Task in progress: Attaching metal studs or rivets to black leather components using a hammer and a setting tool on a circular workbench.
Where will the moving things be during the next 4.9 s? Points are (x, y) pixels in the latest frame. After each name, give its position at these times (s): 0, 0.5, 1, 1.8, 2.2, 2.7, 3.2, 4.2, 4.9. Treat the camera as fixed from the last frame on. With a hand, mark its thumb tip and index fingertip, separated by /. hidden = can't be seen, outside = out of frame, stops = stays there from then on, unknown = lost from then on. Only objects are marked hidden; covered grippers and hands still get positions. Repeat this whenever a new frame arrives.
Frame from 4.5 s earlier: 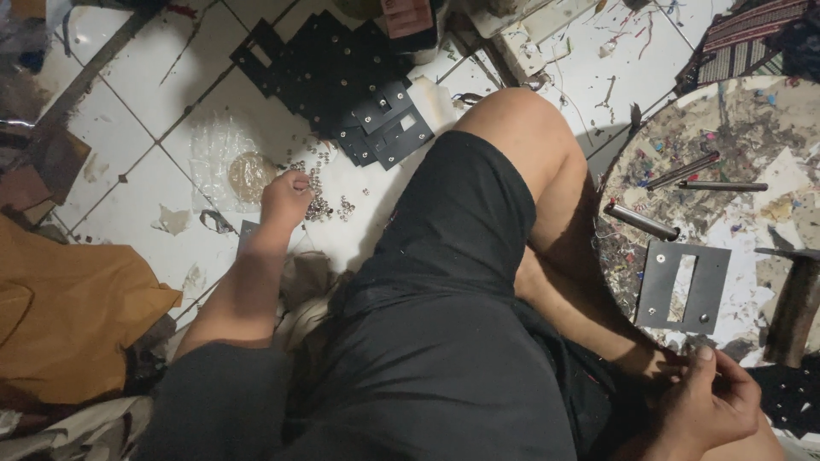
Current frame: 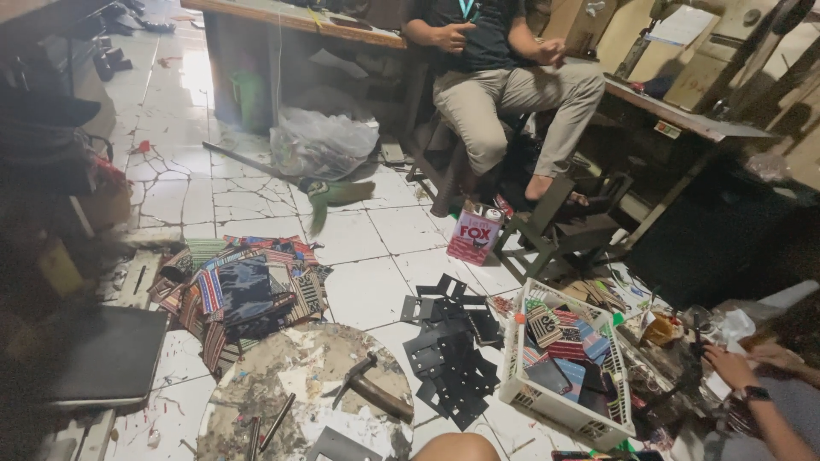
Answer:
black slotted leather piece: (341, 448) (341, 448) outside outside outside outside outside outside outside

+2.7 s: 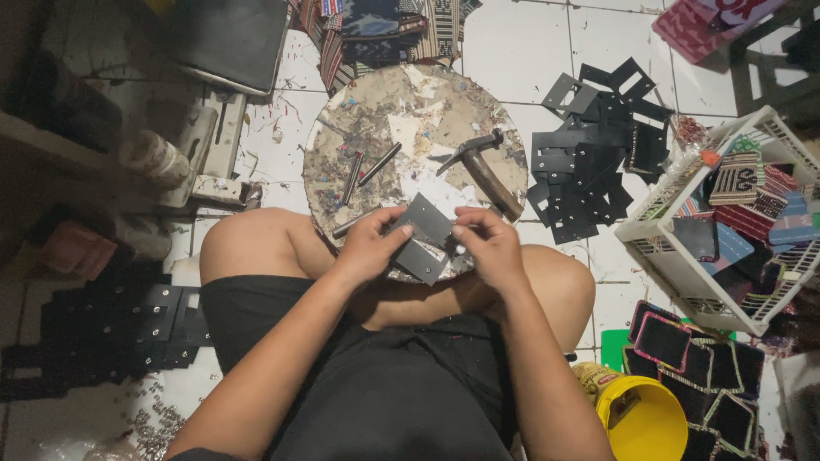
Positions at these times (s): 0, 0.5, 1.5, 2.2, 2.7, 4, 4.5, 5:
black slotted leather piece: (424, 238) (424, 243) (426, 245) (421, 219) stops
left hand: (413, 227)/(407, 209) (416, 233)/(419, 215) (425, 221)/(423, 206) (442, 248)/(437, 254) (424, 269)/(423, 250) (168, 431)/(162, 419) (190, 410)/(195, 407) (210, 397)/(201, 385)
right hand: (455, 228)/(460, 221) (434, 222)/(439, 213) (449, 249)/(445, 221) (460, 235)/(450, 217) (442, 245)/(444, 219) (457, 238)/(463, 207) (454, 238)/(459, 210) (452, 239)/(457, 211)

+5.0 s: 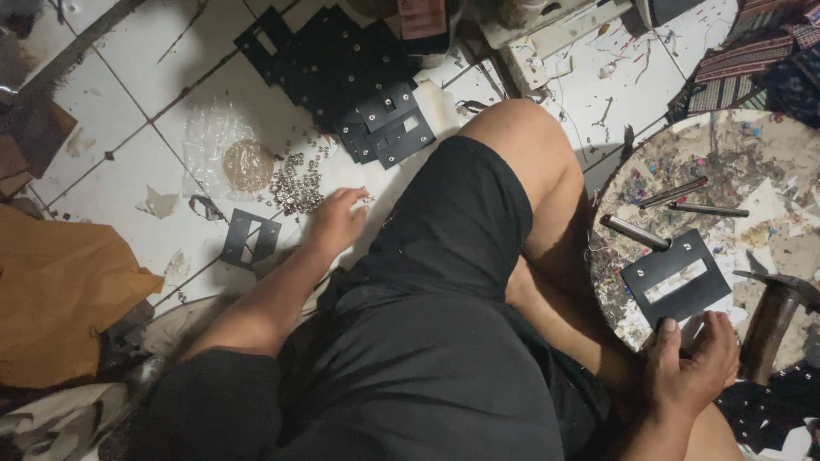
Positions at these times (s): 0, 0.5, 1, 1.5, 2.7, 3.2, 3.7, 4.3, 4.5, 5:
thick metal setting tool: (635, 233) (635, 233) (635, 233) (635, 233) (654, 235) (665, 207) (647, 215) (683, 270) (692, 280) (707, 305)
left hand: (365, 209)/(365, 193) (319, 181)/(320, 178) (325, 182)/(324, 171) (404, 149)/(406, 144) (631, 245)/(659, 230) (654, 213)/(655, 205) (646, 232)/(651, 213) (682, 295)/(692, 276) (690, 306)/(706, 286) (703, 316)/(722, 310)
right hand: (672, 325)/(712, 315) (670, 323)/(710, 314) (670, 321)/(711, 311) (709, 337)/(742, 333) (686, 324)/(691, 324) (675, 319)/(685, 315) stops

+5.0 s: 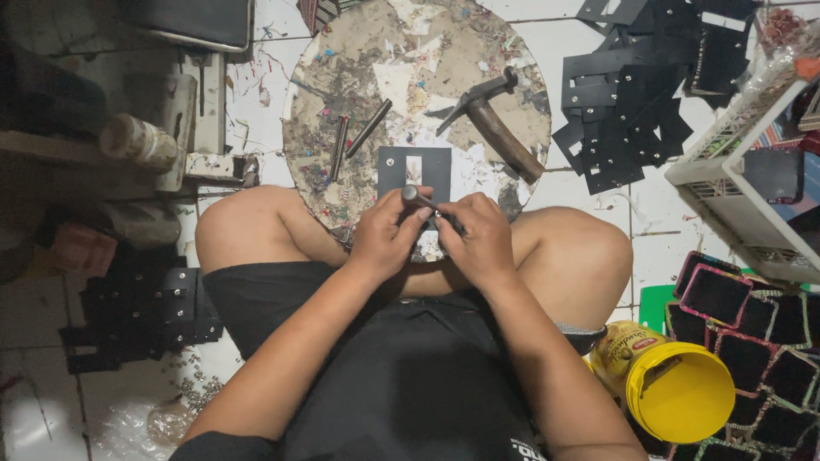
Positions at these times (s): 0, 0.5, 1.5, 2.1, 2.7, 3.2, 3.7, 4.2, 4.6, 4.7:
thick metal setting tool: (420, 200) (420, 202) (430, 211) (441, 209) (452, 202) (449, 203) (449, 204) (448, 202) (454, 202) (447, 204)
wooden-handled hammer: (492, 123) (492, 123) (492, 123) (491, 124) (537, 208) (487, 223) (487, 222) (479, 228) (524, 237) (485, 226)
left hand: (426, 210)/(429, 193) (426, 213)/(431, 197) (433, 219)/(434, 211) (432, 218)/(436, 210) (429, 220)/(434, 210) stops
right hand: (440, 220)/(440, 209) (442, 222)/(443, 207) (445, 225)/(443, 207) (504, 162)/(528, 133) (514, 241)/(533, 256) (475, 259)/(499, 276) (480, 259)/(501, 274) (464, 267)/(495, 279) (481, 268)/(506, 281) (467, 266)/(498, 274)

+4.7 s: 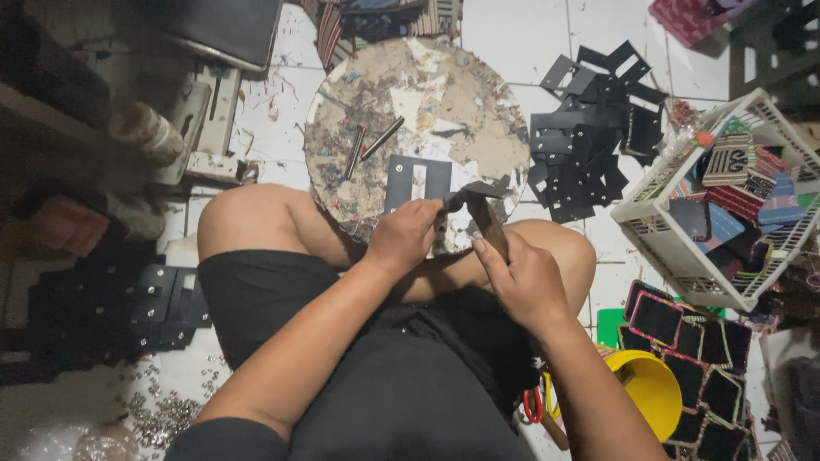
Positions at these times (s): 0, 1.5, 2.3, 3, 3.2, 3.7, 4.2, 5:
thick metal setting tool: (443, 210) (206, 230) (112, 425) (135, 387) (143, 390) (343, 266) (403, 216) (423, 177)
wooden-handled hammer: (486, 216) (505, 165) stops
left hand: (432, 222)/(439, 210) (218, 235)/(227, 223) (139, 422)/(135, 415) (157, 395)/(151, 397) (157, 395)/(149, 402) (375, 297)/(359, 283) (429, 234)/(411, 230) (430, 192)/(416, 174)
right hand: (474, 243)/(496, 257) (436, 234)/(447, 210) (445, 228)/(448, 212) (441, 228)/(443, 211) (439, 230)/(442, 212) (384, 307)/(372, 285) (457, 204)/(459, 207) (442, 176)/(444, 172)

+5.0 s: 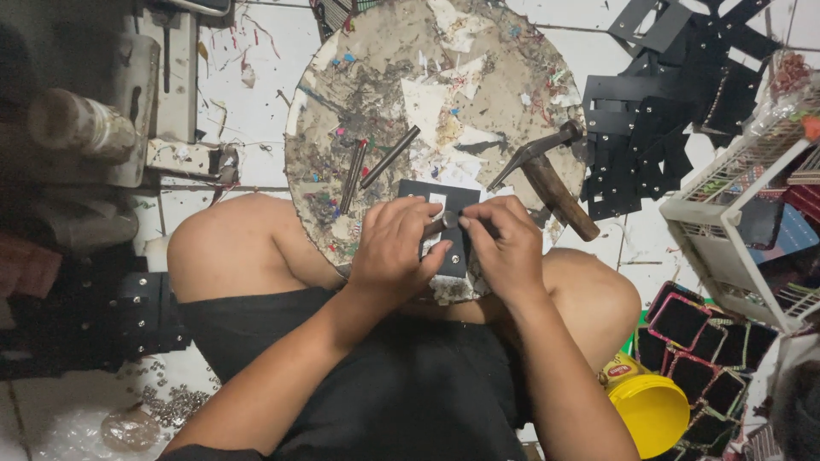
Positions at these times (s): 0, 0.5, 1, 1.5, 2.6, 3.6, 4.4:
thick metal setting tool: (441, 224) (440, 222) (432, 221) (445, 213) (462, 201) (479, 212) (482, 202)
wooden-handled hammer: (546, 177) (546, 177) (546, 177) (546, 177) (546, 177) (540, 168) (546, 216)
left hand: (448, 241)/(432, 225) (454, 236)/(432, 227) (447, 240)/(431, 227) (454, 220)/(464, 206) (472, 212)/(478, 196) (476, 218)/(474, 211) (466, 218)/(470, 207)
right hand: (465, 217)/(468, 213) (465, 210)/(472, 190) (464, 210)/(470, 196) (476, 230)/(483, 219) (478, 229)/(486, 220) (550, 210)/(577, 192) (542, 281)/(559, 284)

